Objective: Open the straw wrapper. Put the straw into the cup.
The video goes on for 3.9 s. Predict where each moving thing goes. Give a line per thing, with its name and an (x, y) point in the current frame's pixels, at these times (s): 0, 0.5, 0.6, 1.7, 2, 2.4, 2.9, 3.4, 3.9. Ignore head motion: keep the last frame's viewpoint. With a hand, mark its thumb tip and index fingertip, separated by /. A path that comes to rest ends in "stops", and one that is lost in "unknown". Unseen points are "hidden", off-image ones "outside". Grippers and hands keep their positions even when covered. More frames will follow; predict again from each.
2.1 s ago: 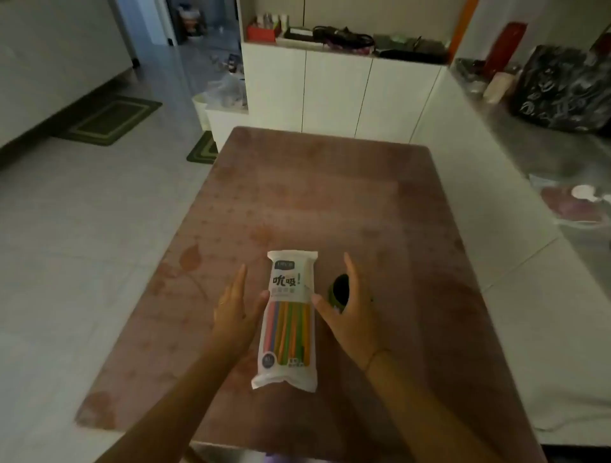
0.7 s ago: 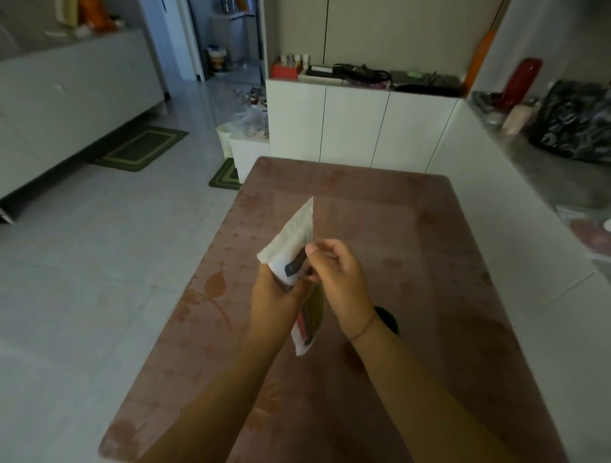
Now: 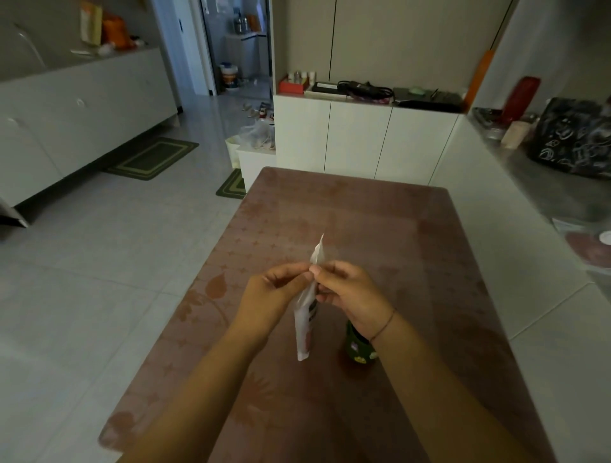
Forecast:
white plastic straw packet: (307, 301) (313, 302) (314, 303) (314, 309) (320, 308) (327, 289) (290, 276) (291, 254) (296, 248)
left hand: (308, 273)/(316, 265) (312, 272)/(321, 272) (312, 272)/(320, 271) (304, 273)/(303, 279) (295, 260)/(293, 267) (314, 298)/(353, 332) (311, 279)/(306, 264) (328, 282)/(317, 260) (354, 296)/(343, 272)
right hand: (310, 267)/(310, 273) (314, 265)/(314, 275) (316, 266)/(314, 275) (334, 276)/(337, 275) (356, 273)/(338, 267) (373, 267)/(366, 269) (391, 285)/(367, 281) (386, 291)/(360, 280) (384, 289)/(357, 282)

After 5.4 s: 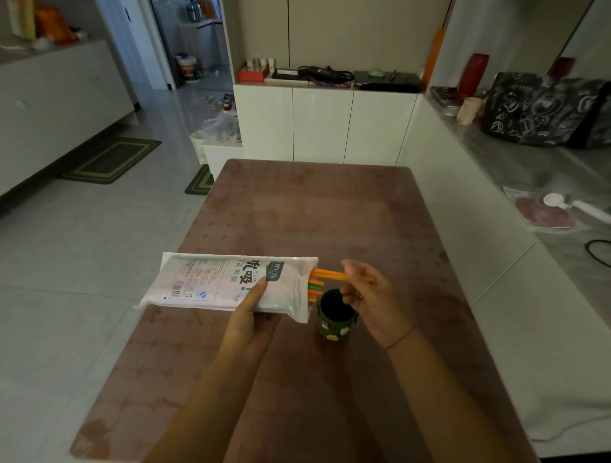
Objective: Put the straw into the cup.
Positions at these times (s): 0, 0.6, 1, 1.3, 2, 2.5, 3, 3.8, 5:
white plastic straw packet: (232, 284) (231, 290) (227, 290) (237, 289) (202, 294) (214, 292) (226, 297) (231, 290) (224, 295)
bunch of mostly orange straws: (332, 276) (361, 275) (376, 272) (386, 269) (438, 265) (442, 254) (373, 290) (375, 298) (375, 298)
bunch of orange, green and pink straws: hidden hidden hidden hidden hidden hidden hidden (313, 294) (325, 281)
left hand: (269, 281)/(258, 267) (262, 284)/(253, 272) (257, 282)/(248, 270) (268, 284)/(259, 271) (233, 286)/(224, 276) (244, 285)/(234, 274) (254, 292)/(246, 279) (268, 288)/(258, 275) (257, 288)/(246, 278)
right hand: (345, 268)/(341, 264) (362, 265)/(351, 259) (364, 264)/(356, 260) (360, 262)/(354, 260) (414, 257)/(408, 256) (410, 253)/(407, 263) (363, 295)/(363, 290) (311, 291)/(312, 283) (332, 277)/(330, 275)

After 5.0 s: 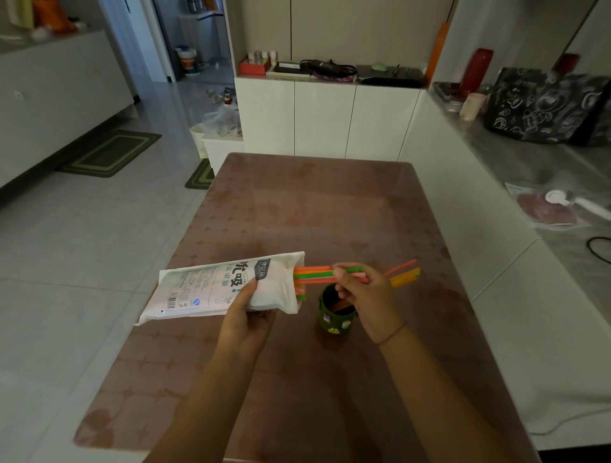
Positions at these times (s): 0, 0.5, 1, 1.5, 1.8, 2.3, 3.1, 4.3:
white plastic straw packet: (227, 287) (225, 290) (194, 291) (211, 289) (217, 287) (223, 288) (230, 268) (225, 276)
bunch of orange, green and pink straws: (328, 274) (340, 273) (374, 268) (401, 277) (382, 280) (378, 282) (381, 288) (381, 288)
left hand: (260, 280)/(249, 270) (260, 281)/(248, 273) (231, 278)/(222, 271) (248, 279)/(237, 273) (253, 280)/(242, 273) (258, 281)/(246, 274) (268, 267)/(256, 251) (257, 272)/(247, 257)
right hand: (336, 270)/(333, 268) (340, 265)/(334, 262) (395, 255)/(390, 254) (405, 261)/(406, 280) (393, 259)/(396, 255) (406, 256)/(402, 252) (346, 254)/(337, 246) (327, 273)/(323, 270)

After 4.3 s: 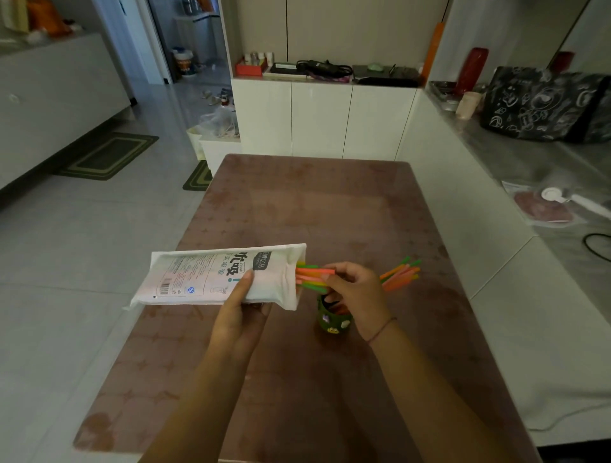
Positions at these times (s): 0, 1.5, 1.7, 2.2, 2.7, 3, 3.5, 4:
white plastic straw packet: (223, 277) (221, 286) (229, 286) (201, 292) (213, 290) (215, 291) (219, 292) (224, 278)
bunch of orange, pink, yellow and green straws: (316, 277) (351, 262) (359, 265) (389, 250) (412, 257) (391, 259) (370, 276) (375, 271)
bunch of green, yellow and orange straws: hidden hidden hidden (280, 265) (291, 270) (293, 273) (297, 274) (310, 271)
left hand: (255, 272)/(245, 258) (254, 278)/(243, 267) (261, 280)/(250, 267) (235, 278)/(224, 272) (246, 280)/(234, 271) (248, 282)/(236, 273) (251, 282)/(240, 274) (260, 274)/(244, 260)
right hand: (325, 273)/(321, 270) (346, 255)/(341, 252) (329, 264)/(323, 260) (383, 241)/(377, 245) (402, 246)/(399, 259) (375, 252)/(378, 259) (391, 252)/(388, 250) (371, 237)/(368, 230)

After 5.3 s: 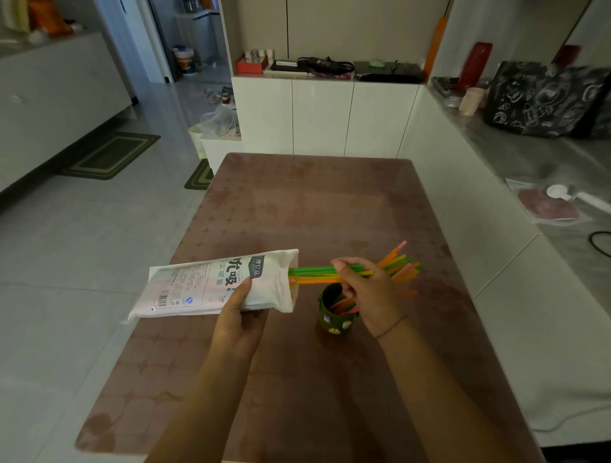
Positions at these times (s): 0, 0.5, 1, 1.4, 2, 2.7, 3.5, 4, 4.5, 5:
white plastic straw packet: (220, 284) (228, 285) (231, 287) (217, 290) (229, 290) (217, 296) (223, 296) (225, 284) (223, 248) (219, 265)
bunch of green, yellow and orange straws: (329, 274) (330, 273) (323, 279) (337, 273) (362, 274) (392, 264) (365, 285) (377, 287) stops
left hand: (253, 279)/(240, 268) (258, 279)/(247, 267) (262, 278)/(252, 269) (247, 278)/(236, 271) (259, 282)/(247, 275) (249, 285)/(239, 281) (254, 286)/(243, 281) (260, 278)/(248, 265) (289, 281)/(273, 258) (270, 277)/(255, 259)
right hand: (337, 261)/(333, 262) (342, 261)/(333, 263) (316, 278)/(312, 270) (356, 259)/(351, 259) (334, 265)/(330, 264) (380, 258)/(377, 265) (377, 259)/(374, 256) (352, 251)/(347, 248) (322, 271)/(302, 274) (328, 274)/(318, 274)

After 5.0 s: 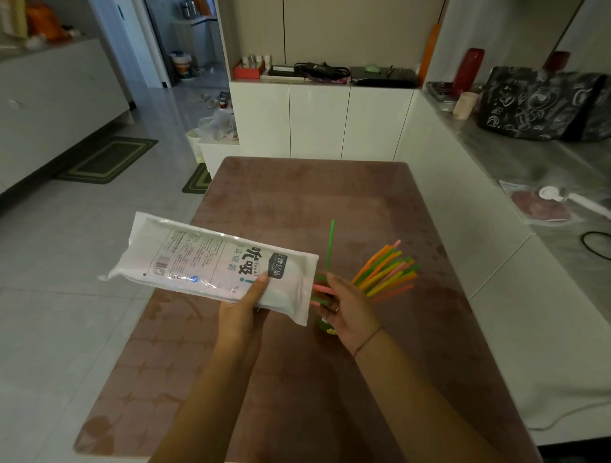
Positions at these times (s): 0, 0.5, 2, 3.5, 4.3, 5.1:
white plastic straw packet: (218, 266) (223, 288) (245, 288) (209, 301) (214, 299) (221, 276)
bunch of pink and green straws: (324, 289) (317, 278) (347, 277) (422, 247) (367, 271) (382, 256)
left hand: (268, 278)/(254, 260) (250, 282)/(242, 270) (266, 277)/(265, 272) (242, 288)/(234, 285) (248, 289)/(239, 286) (263, 274)/(252, 262)
right hand: (325, 274)/(315, 274) (340, 270)/(338, 272) (322, 271)/(317, 272) (422, 226)/(422, 236) (388, 241)/(387, 244) (341, 249)/(336, 249)

